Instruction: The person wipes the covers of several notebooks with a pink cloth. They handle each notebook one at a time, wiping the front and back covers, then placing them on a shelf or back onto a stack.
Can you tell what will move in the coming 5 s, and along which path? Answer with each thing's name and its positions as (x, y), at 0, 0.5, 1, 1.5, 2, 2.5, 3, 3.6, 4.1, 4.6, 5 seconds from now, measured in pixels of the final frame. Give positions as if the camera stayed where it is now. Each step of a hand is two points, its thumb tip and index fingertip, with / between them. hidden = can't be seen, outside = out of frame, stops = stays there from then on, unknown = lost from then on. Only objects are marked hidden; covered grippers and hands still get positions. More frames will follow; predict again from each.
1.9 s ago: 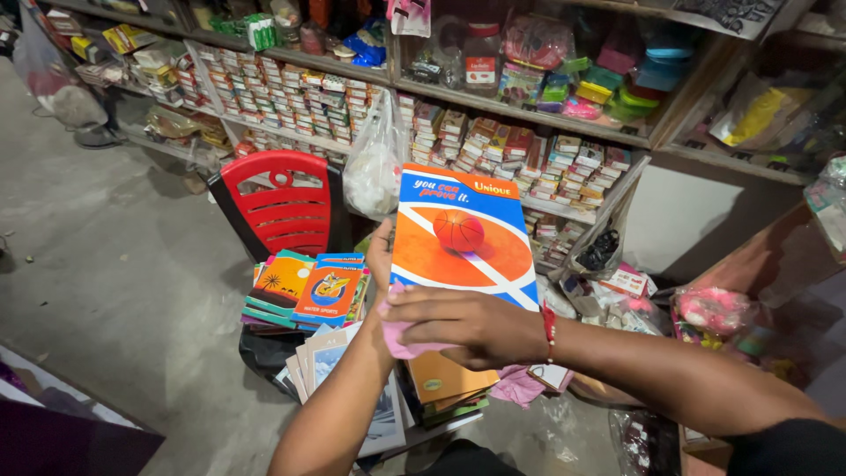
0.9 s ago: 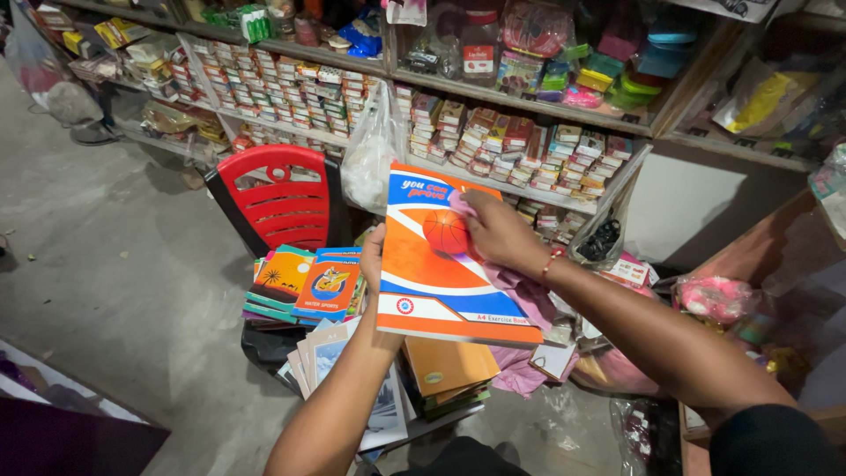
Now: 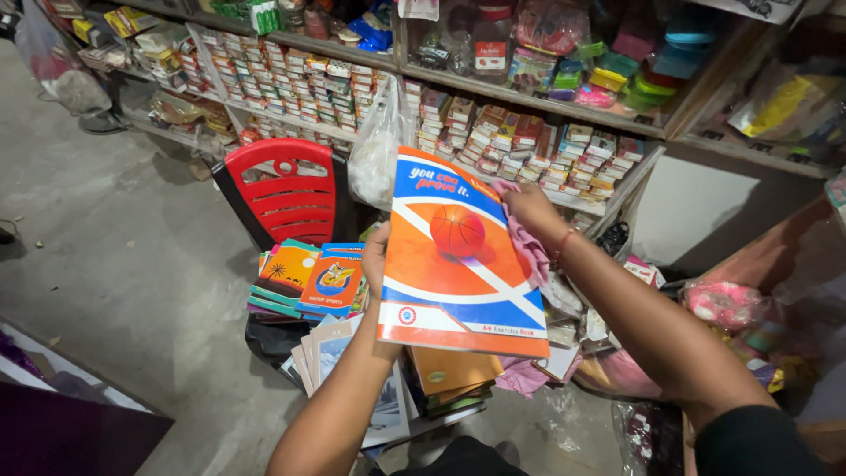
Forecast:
orange and blue basketball notebooks: (460, 251) (481, 255) (473, 266) (473, 264) (484, 251) (479, 263) (477, 256) (484, 237) (513, 256) (538, 237) (533, 236)
pink wiping cloth: (524, 231) (550, 201) (521, 147) (488, 190) (445, 214) (520, 173) (472, 207) (528, 242) (520, 189) (434, 235) (453, 229)
left hand: (389, 223)/(418, 222) (428, 233)/(441, 220) (470, 239)/(470, 229) (466, 238)/(469, 226) (467, 231)/(464, 231) (467, 233)/(468, 227) (463, 232)/(465, 226) (456, 235)/(460, 230) (479, 264)/(483, 252) (476, 258)/(473, 245) (475, 253)/(472, 240)
right hand: (500, 193)/(499, 203) (533, 164)/(523, 160) (522, 153)/(517, 132) (485, 179)/(479, 189) (450, 224)/(437, 209) (526, 163)/(514, 168) (470, 203)/(463, 184) (557, 170)/(535, 202) (538, 177)/(528, 193) (446, 243)/(443, 210) (473, 231)/(462, 206)

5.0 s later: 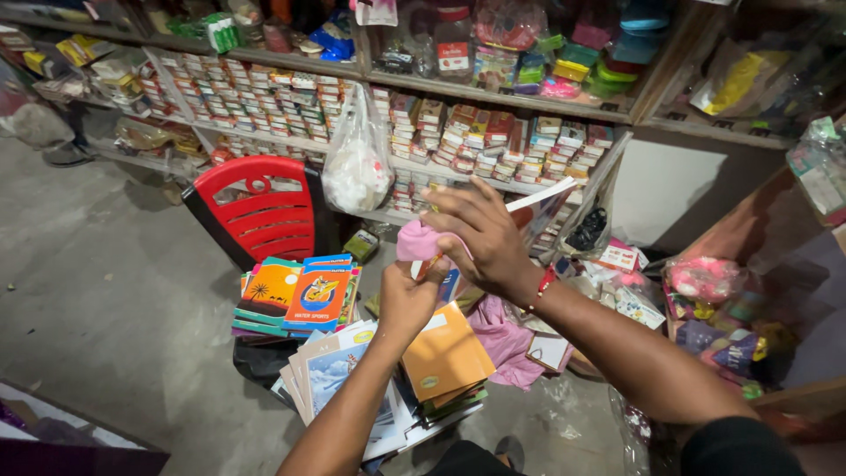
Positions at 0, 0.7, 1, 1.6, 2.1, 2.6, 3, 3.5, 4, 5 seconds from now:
orange and blue basketball notebooks: (502, 238) (488, 234) (465, 241) (453, 248) (474, 253) (488, 238) (460, 236) (442, 256) (420, 230) (446, 228)
pink wiping cloth: (419, 241) (420, 217) (506, 167) (491, 156) (531, 163) (529, 140) (440, 197) (484, 159) (504, 251) (545, 204)
left hand: (447, 260)/(443, 248) (438, 257)/(439, 249) (430, 263)/(429, 249) (418, 268)/(418, 257) (423, 271)/(422, 260) (428, 319)/(446, 283) (458, 263)/(458, 245) (435, 262)/(438, 245) (391, 251)/(388, 233) (423, 268)/(414, 242)
right hand: (438, 240)/(426, 216) (445, 247)/(428, 225) (523, 186)/(506, 165) (500, 189)/(488, 155) (569, 167)/(557, 174) (575, 147)/(558, 144) (478, 198)/(466, 187) (516, 167)/(509, 164) (525, 210)/(513, 232) (525, 204)/(545, 172)

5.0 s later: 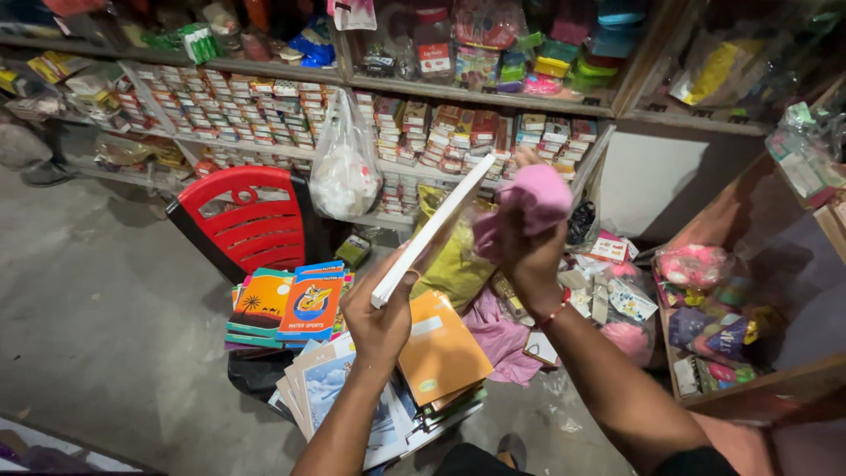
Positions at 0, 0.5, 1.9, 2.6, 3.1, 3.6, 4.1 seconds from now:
orange and blue basketball notebooks: (434, 231) (440, 242) (380, 252) (413, 291) (396, 289) (423, 327) (382, 308)
pink wiping cloth: (531, 202) (524, 145) (422, 254) (414, 248) (418, 280) (383, 213) (349, 357)
left hand: (413, 272)/(402, 247) (408, 281)/(400, 257) (358, 250)/(346, 243) (413, 266)/(440, 260) (410, 284)/(423, 258) (411, 305)/(438, 283) (362, 308)/(386, 281)
right hand: (512, 204)/(531, 170) (494, 154)/(491, 164) (414, 277)/(421, 256) (405, 252)/(402, 230) (407, 302)/(405, 267) (387, 227)/(401, 189) (356, 381)/(353, 322)

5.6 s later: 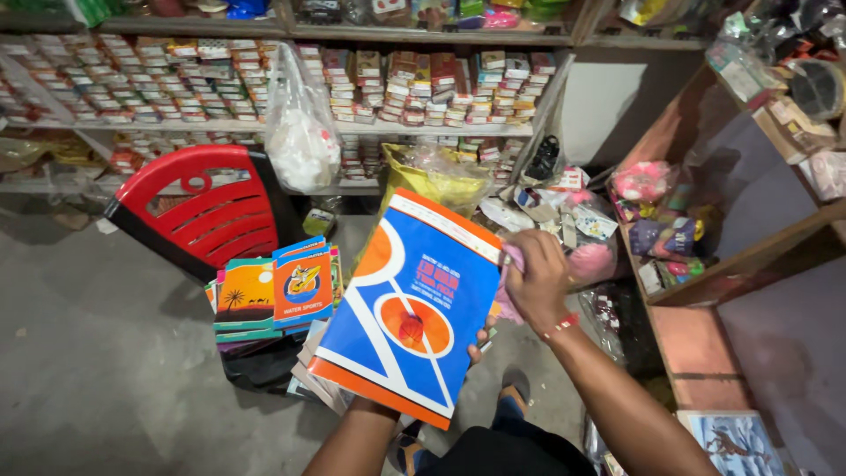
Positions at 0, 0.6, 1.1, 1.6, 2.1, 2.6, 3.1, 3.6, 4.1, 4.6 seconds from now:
orange and blue basketball notebooks: (412, 307) (566, 304) (699, 214) (821, 212) (815, 296) (798, 423) (795, 451) (796, 448) (781, 429) (781, 429)
pink wiping cloth: (512, 260) (632, 295) (722, 321) (789, 350) (724, 399) outside outside (682, 475) (645, 422) (642, 313)
left hand: (420, 287)/(480, 305) (506, 275)/(556, 287) (632, 257)/(611, 242) (693, 267)/(685, 250) (698, 308)/(699, 298) (706, 404)/(708, 401) (717, 427)/(729, 425) (721, 449)/(724, 422) (667, 397)/(656, 384) (638, 285)/(630, 276)
right hand: (509, 256)/(508, 242) (592, 285)/(595, 255) (719, 281)/(703, 254) (777, 301)/(783, 278) (743, 366)/(767, 371) (744, 470)/outside outside (707, 465)/(727, 474) (669, 415)/(679, 418) (654, 285)/(647, 279)

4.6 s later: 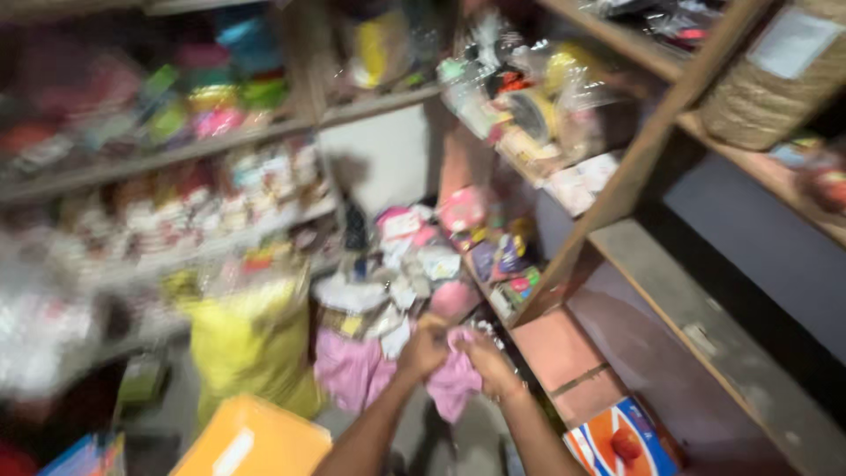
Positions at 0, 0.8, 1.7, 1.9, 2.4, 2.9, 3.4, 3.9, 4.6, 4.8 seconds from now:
pink wiping cloth: (453, 376) outside outside outside outside outside outside outside outside outside
left hand: (444, 344)/(440, 331) outside outside outside outside unknown
right hand: (454, 344)/(448, 338) (279, 463)/(288, 469) outside outside outside outside outside/(91, 453) outside outside outside

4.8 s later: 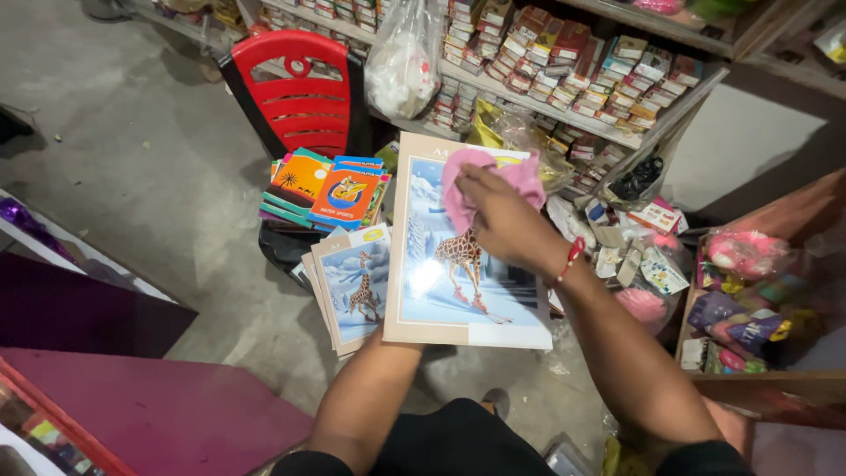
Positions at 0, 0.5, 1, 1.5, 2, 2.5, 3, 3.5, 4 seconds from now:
pink wiping cloth: (484, 182) (436, 200) (393, 231) (440, 205) (441, 184) (385, 307) (433, 158) (407, 305) (391, 279)
right hand: (480, 217)/(457, 176) (449, 213)/(440, 187) (412, 240)/(401, 221) (446, 220)/(447, 199) (444, 195)/(438, 176) (392, 324)/(385, 308) (443, 169)/(452, 156) (418, 313)/(415, 294) (409, 298)/(398, 284)

